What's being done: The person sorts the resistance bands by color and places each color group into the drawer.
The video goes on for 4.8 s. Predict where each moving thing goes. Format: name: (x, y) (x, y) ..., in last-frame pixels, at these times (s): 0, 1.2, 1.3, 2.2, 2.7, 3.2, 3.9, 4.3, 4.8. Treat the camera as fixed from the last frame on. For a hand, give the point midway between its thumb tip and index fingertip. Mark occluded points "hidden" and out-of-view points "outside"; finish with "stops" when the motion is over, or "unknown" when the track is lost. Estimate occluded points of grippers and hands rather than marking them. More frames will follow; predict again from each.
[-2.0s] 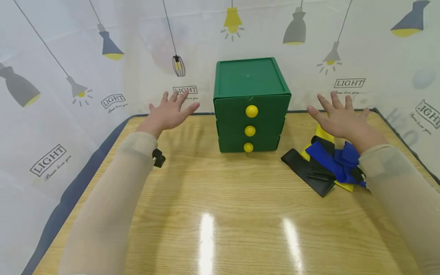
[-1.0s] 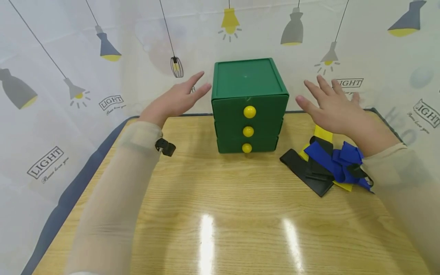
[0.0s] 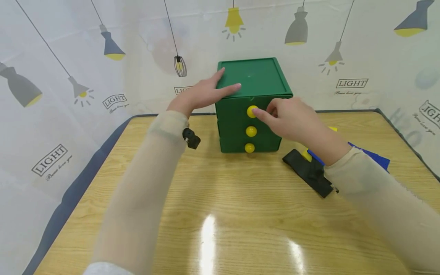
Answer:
green drawer with yellow knob: (251, 108) (252, 109) (252, 109) (253, 117) (253, 120) (254, 124) (256, 129) (256, 133) (256, 134)
right hand: (258, 117) (252, 121) (251, 121) (254, 131) (253, 134) (254, 139) (256, 146) (257, 150) (260, 152)

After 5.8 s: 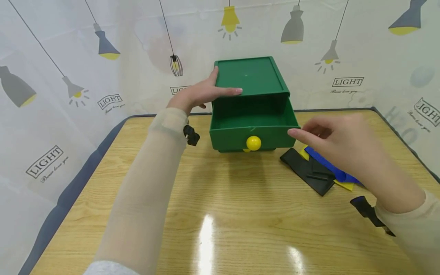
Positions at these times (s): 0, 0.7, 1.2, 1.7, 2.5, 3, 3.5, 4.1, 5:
right hand: (293, 137) (322, 127) (343, 124) (356, 133) (359, 146) (370, 150) (378, 154) (371, 151) unknown

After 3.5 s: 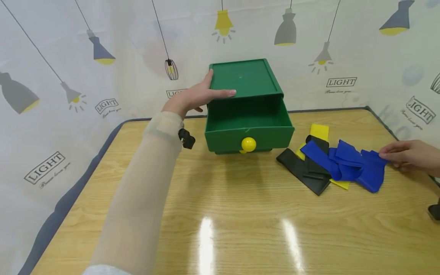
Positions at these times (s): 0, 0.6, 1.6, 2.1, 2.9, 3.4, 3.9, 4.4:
blue resistance band: (372, 171) (371, 171) hidden hidden (365, 134) (340, 126) (319, 115) (303, 109)

